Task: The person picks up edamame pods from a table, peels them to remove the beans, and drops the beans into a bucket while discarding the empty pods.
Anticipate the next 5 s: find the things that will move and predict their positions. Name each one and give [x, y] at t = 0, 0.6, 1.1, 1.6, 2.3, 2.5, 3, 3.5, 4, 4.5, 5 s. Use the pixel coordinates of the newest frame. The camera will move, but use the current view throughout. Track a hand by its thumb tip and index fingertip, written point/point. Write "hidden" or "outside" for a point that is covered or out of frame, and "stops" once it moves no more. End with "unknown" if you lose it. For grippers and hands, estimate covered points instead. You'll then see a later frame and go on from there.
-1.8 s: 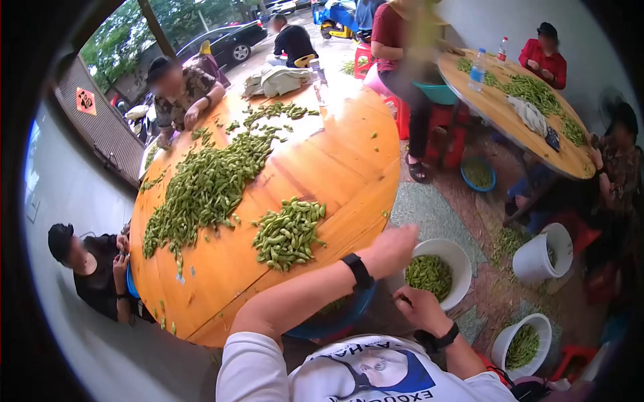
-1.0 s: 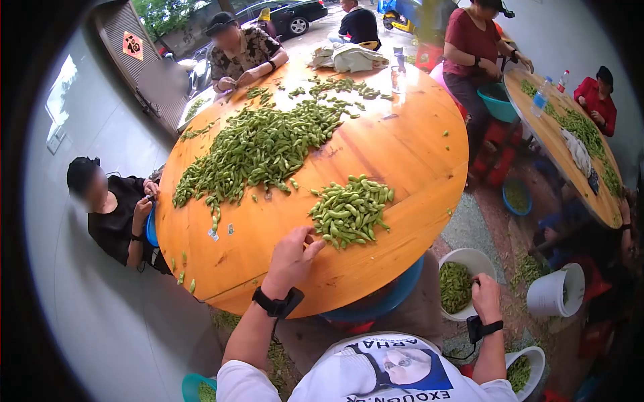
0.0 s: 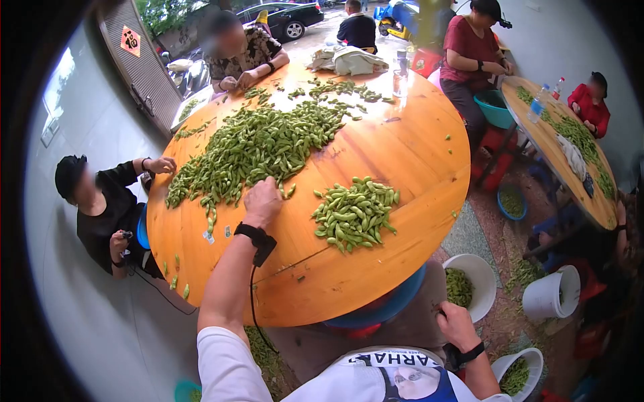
green edamame pod: hidden hidden hidden hidden [320, 194] [318, 207] [388, 294] [394, 300] [393, 310] [397, 317] [394, 288]
small dark peeling tool: [440, 311] hidden hidden hidden hidden [422, 306] [415, 306] [409, 304] [402, 309] [404, 301] [406, 291]
left hand: [278, 192]/[271, 186] [284, 174]/[283, 169] [320, 218]/[315, 215] [309, 157]/[297, 155] [321, 201]/[312, 202] [318, 215]/[313, 217] [383, 304]/[382, 296] [388, 310]/[385, 304] [388, 321]/[384, 315] [390, 321]/[392, 320] [391, 294]/[389, 289]
right hand: [441, 315]/[438, 309] [434, 313]/[432, 308] [426, 318]/[424, 313] [431, 312]/[430, 308] [426, 313]/[423, 309] [426, 309]/[420, 304] [410, 308]/[401, 303] [406, 306]/[397, 302] [400, 312]/[396, 306] [404, 320]/[399, 320] [400, 294]/[398, 292]

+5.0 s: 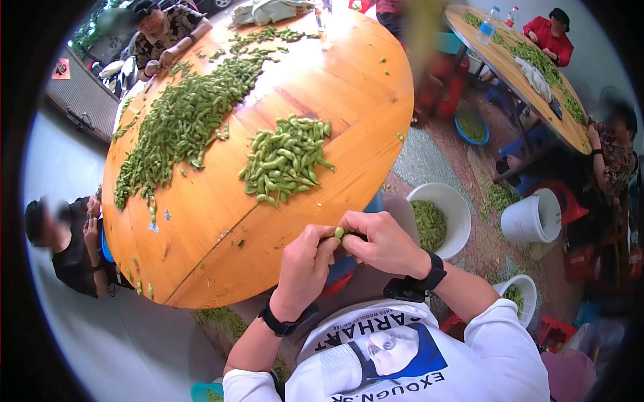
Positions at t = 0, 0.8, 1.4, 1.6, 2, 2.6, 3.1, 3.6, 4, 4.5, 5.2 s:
green edamame pod: [339, 233] [322, 219] [309, 208] [309, 210] [325, 200] [327, 203] [328, 202] [391, 194] hidden hidden hidden
small dark peeling tool: [354, 235] hidden hidden [330, 211] [340, 199] [343, 206] [344, 203] [420, 208] [454, 210] [385, 217] [402, 235]
left hand: [337, 242]/[333, 236] [313, 196]/[314, 205] [306, 205]/[312, 206] [306, 204]/[312, 206] [312, 209]/[313, 207] [312, 210]/[316, 207] [313, 210]/[318, 206] [307, 213]/[310, 205] [321, 231]/[324, 225] [345, 252]/[341, 249] [265, 212]/[264, 194]
right hand: [347, 240]/[345, 238] [320, 210]/[321, 217] [320, 208]/[317, 214] [320, 209]/[318, 212] [318, 203]/[323, 208] [323, 206]/[325, 209] [324, 203]/[326, 210] [390, 197]/[391, 198] [449, 216]/[454, 204] [371, 220]/[373, 206] [391, 246]/[397, 229]

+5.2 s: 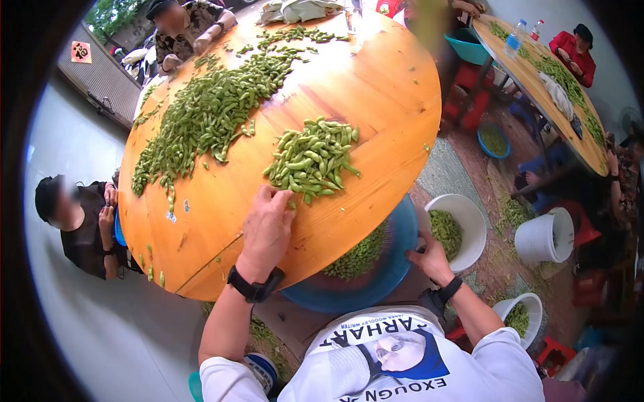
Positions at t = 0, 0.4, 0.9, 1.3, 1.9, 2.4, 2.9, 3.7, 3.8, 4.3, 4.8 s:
green edamame pod: [291, 203] [288, 211] [325, 228] [356, 250] [362, 256] [361, 262] [361, 258] [354, 261] [356, 263] [364, 260] [365, 271]
small dark peeling tool: [420, 244] [417, 254] [428, 243] [379, 254] [379, 256] [387, 259] [385, 258] [385, 253] [383, 253] [384, 261] [382, 272]
left hand: [288, 212]/[289, 195] [288, 217]/[284, 203] [319, 234]/[320, 227] [348, 258]/[346, 252] [361, 265]/[357, 261] [351, 259]/[359, 262] [359, 261]/[358, 254] [343, 252]/[352, 255] [347, 253]/[354, 260] [355, 253]/[362, 261] [355, 263]/[363, 273]
right hand: [407, 255]/[414, 238] [405, 262]/[414, 242] [422, 246]/[419, 240] [370, 254]/[366, 241] [373, 255]/[369, 246] [376, 259]/[370, 252] [376, 256]/[373, 253] [370, 256]/[370, 250] [365, 260]/[368, 253] [367, 266]/[369, 254] [364, 278]/[369, 270]

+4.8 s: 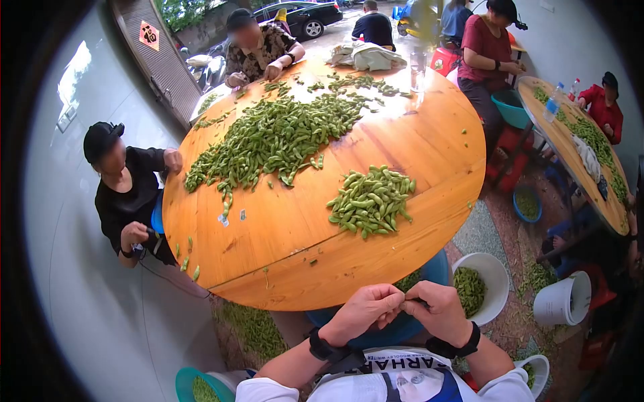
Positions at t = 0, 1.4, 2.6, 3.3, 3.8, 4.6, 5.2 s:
green edamame pod: [404, 301] [409, 299] [439, 315] hidden hidden hidden hidden
small dark peeling tool: [421, 303] [431, 298] [462, 305] [437, 305] [433, 307] [420, 288] [410, 273]
left hand: [398, 293]/[402, 304] [410, 305]/[409, 304] [402, 278]/[409, 280] [419, 300]/[420, 297] [412, 298]/[414, 296] [360, 252]/[365, 236] [374, 261]/[374, 257]
right hand: [404, 306]/[410, 300] [412, 295]/[420, 294] [446, 309]/[450, 305] [422, 309]/[423, 291] [417, 305]/[418, 301] [479, 287]/[478, 281] [404, 272]/[400, 263]

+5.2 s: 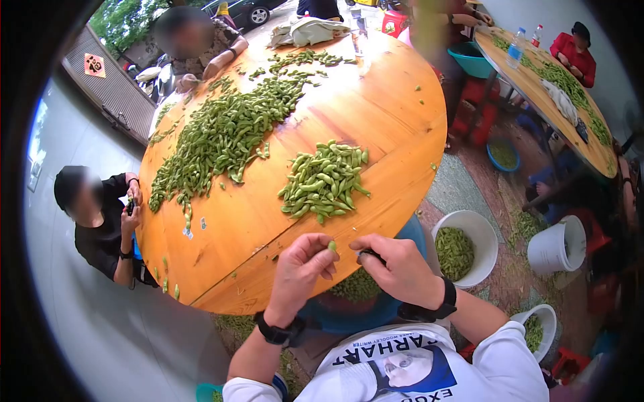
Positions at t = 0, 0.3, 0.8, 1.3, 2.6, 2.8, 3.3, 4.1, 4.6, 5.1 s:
green edamame pod: [332, 247] [348, 260] [354, 264] [352, 262] [348, 252] [354, 252] hidden hidden hidden hidden
green edamame pod: hidden hidden hidden hidden hidden hidden hidden hidden [321, 210] [350, 245]
small dark peeling tool: [371, 256] [366, 260] hidden hidden [368, 253] [370, 254] hidden hidden [394, 252] [377, 248]
left hand: [331, 249]/[331, 244] [344, 263]/[342, 256] [347, 269]/[345, 267] [347, 269]/[344, 266] [340, 244]/[350, 249] [343, 245]/[351, 252] [355, 255]/[365, 264] [316, 205]/[319, 194] [326, 218]/[321, 213] [351, 258]/[351, 249]
right hand: [365, 256]/[358, 247] [360, 258]/[354, 251] [362, 264]/[356, 258] [360, 259]/[356, 256] [349, 257]/[354, 246] [359, 257]/[359, 246] [366, 264]/[368, 260] [460, 247]/[458, 236] [390, 255]/[384, 246] [368, 248]/[361, 243]

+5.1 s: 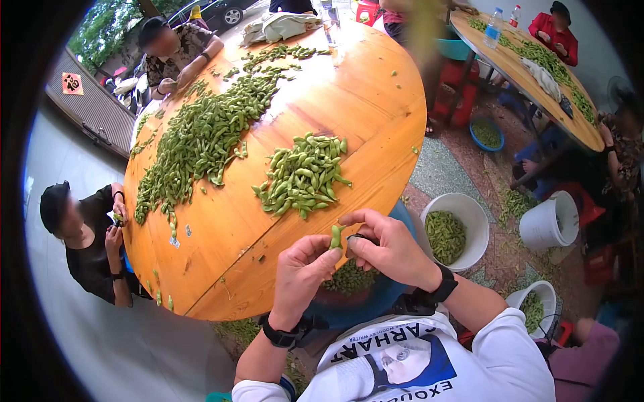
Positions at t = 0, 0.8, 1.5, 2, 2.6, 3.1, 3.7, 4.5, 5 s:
green edamame pod: [335, 238] [354, 241] [360, 253] [357, 260] [358, 266] [356, 270] [359, 281] [362, 295] [363, 303]
small dark peeling tool: [362, 239] [371, 247] [379, 254] [376, 258] [377, 262] [375, 267] [374, 276] hidden hidden
left hand: [337, 251]/[336, 242] [351, 253]/[349, 241] [361, 264]/[354, 257] [356, 268]/[352, 264] [355, 275]/[349, 268] [347, 270]/[350, 269] [352, 276]/[353, 279] [357, 287]/[357, 294] [362, 287]/[362, 301]
right hand: [353, 240]/[346, 235] [458, 229]/[453, 221] [374, 256]/[366, 255] [373, 260]/[367, 249] [370, 269]/[362, 269] [369, 271]/[365, 271] [370, 280]/[366, 281] [366, 302]/[375, 293] [368, 309]/[376, 303]

